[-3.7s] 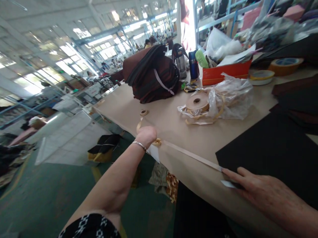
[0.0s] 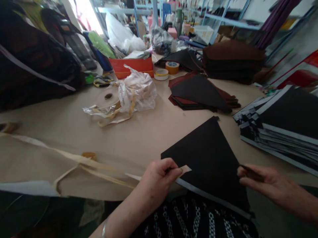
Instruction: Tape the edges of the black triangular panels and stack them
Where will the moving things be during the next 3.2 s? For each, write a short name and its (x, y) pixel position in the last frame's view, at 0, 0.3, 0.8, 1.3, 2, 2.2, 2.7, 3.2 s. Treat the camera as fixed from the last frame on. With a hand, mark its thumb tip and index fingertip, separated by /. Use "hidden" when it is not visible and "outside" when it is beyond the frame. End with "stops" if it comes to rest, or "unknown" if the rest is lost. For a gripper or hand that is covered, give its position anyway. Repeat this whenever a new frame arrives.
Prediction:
black triangular panel: (211, 162) (205, 165) stops
yellow-handled blade: (251, 173) (197, 157) (200, 154) (206, 164) (202, 157) (213, 116) (217, 110) (215, 111)
long beige tape strip: (134, 177) (136, 183) (177, 164) (184, 171) (189, 163) (185, 141) (181, 141) (181, 141)
left hand: (180, 170)/(175, 180) (183, 173)/(178, 184) (169, 171)/(168, 169) (176, 177)/(172, 181) (186, 168)/(181, 175) (175, 155)/(169, 165) (167, 153)/(159, 164) (166, 153)/(159, 163)
right hand: (232, 179)/(228, 176) (189, 171)/(190, 170) (192, 165)/(197, 169) (197, 168)/(202, 174) (198, 158)/(201, 163) (211, 124)/(214, 128) (217, 116)/(217, 120) (214, 116)/(215, 118)

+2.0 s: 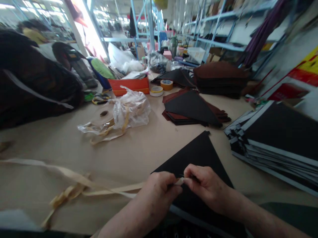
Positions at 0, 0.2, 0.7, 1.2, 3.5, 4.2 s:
yellow-handled blade: (191, 176) (203, 131) (210, 123) (208, 124) (164, 165) (154, 161)
long beige tape strip: (179, 182) (177, 157) (174, 156) (175, 156) (100, 216) (96, 213)
left hand: (176, 187)/(170, 196) (165, 173)/(159, 184) (158, 170)/(149, 182) (158, 170)/(150, 181) unknown
right hand: (187, 177)/(190, 182) (202, 138)/(205, 143) (210, 129)/(210, 133) (208, 128)/(208, 131) (162, 166)/(163, 171) (153, 168)/(156, 172)

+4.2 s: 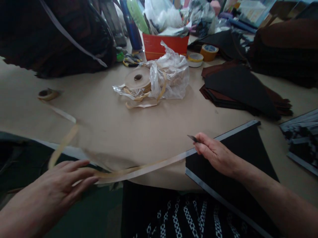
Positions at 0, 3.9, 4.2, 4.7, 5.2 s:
black triangular panel: (239, 86) (246, 71) (222, 102) (220, 128) (220, 128)
yellow-handled blade: (194, 139) hidden (230, 135) (260, 163) (258, 169)
long beige tape strip: (139, 171) (174, 135) (176, 137) (226, 172) (244, 179)
left hand: (101, 174)/(106, 175) (173, 140)/(171, 145) (175, 144)/(171, 148) (222, 177)/(219, 184) (251, 185)/(236, 191)
right hand: (195, 146)/(195, 150) (251, 86)/(247, 91) (245, 133)/(233, 133) (244, 170)/(233, 164) (249, 179)/(253, 182)

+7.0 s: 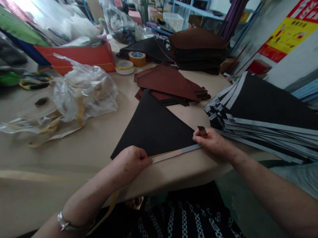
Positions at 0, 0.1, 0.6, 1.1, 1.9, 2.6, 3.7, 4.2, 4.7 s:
black triangular panel: (154, 129) (154, 129) (154, 129) (154, 129) (154, 129) (154, 129) (154, 129) (160, 144) (186, 168)
yellow-handled blade: (203, 132) (203, 133) (195, 144) (194, 144) (129, 182) (133, 186) (158, 144) (185, 131) (218, 169)
long beige tape strip: (169, 155) (166, 155) (116, 173) (83, 186) (42, 197) outside outside outside (65, 217)
left hand: (149, 160)/(143, 170) (147, 162)/(140, 171) (46, 196)/(36, 209) outside outside (103, 177)/(107, 176) (94, 189)/(89, 199) (113, 181)/(114, 186) (146, 186)/(139, 197)
right hand: (193, 139)/(196, 142) (193, 140)/(196, 143) (190, 149)/(190, 149) (190, 150)/(191, 150) (133, 184)/(122, 176) (125, 180)/(122, 177) (153, 142)/(155, 146) (182, 138)/(185, 138) (210, 178)/(212, 176)

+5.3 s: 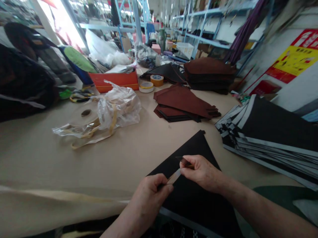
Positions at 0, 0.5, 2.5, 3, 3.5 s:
yellow-handled blade: (184, 162) (205, 125) (206, 127) (159, 168) (149, 171)
long beige tape strip: (173, 177) (175, 155) (102, 232) outside (82, 233)
left hand: (171, 186)/(165, 195) (157, 173)/(149, 185) unknown
right hand: (184, 170)/(186, 173) (204, 130)/(203, 132) (201, 133)/(204, 131) (157, 170)/(159, 173) (150, 175)/(152, 178)

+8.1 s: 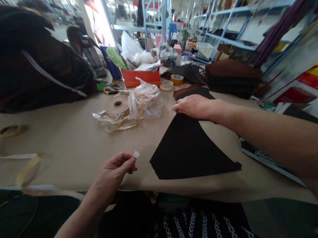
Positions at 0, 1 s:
long beige tape strip: (135, 156) (198, 172)
left hand: (137, 160)/(135, 164) (189, 178)/(183, 187)

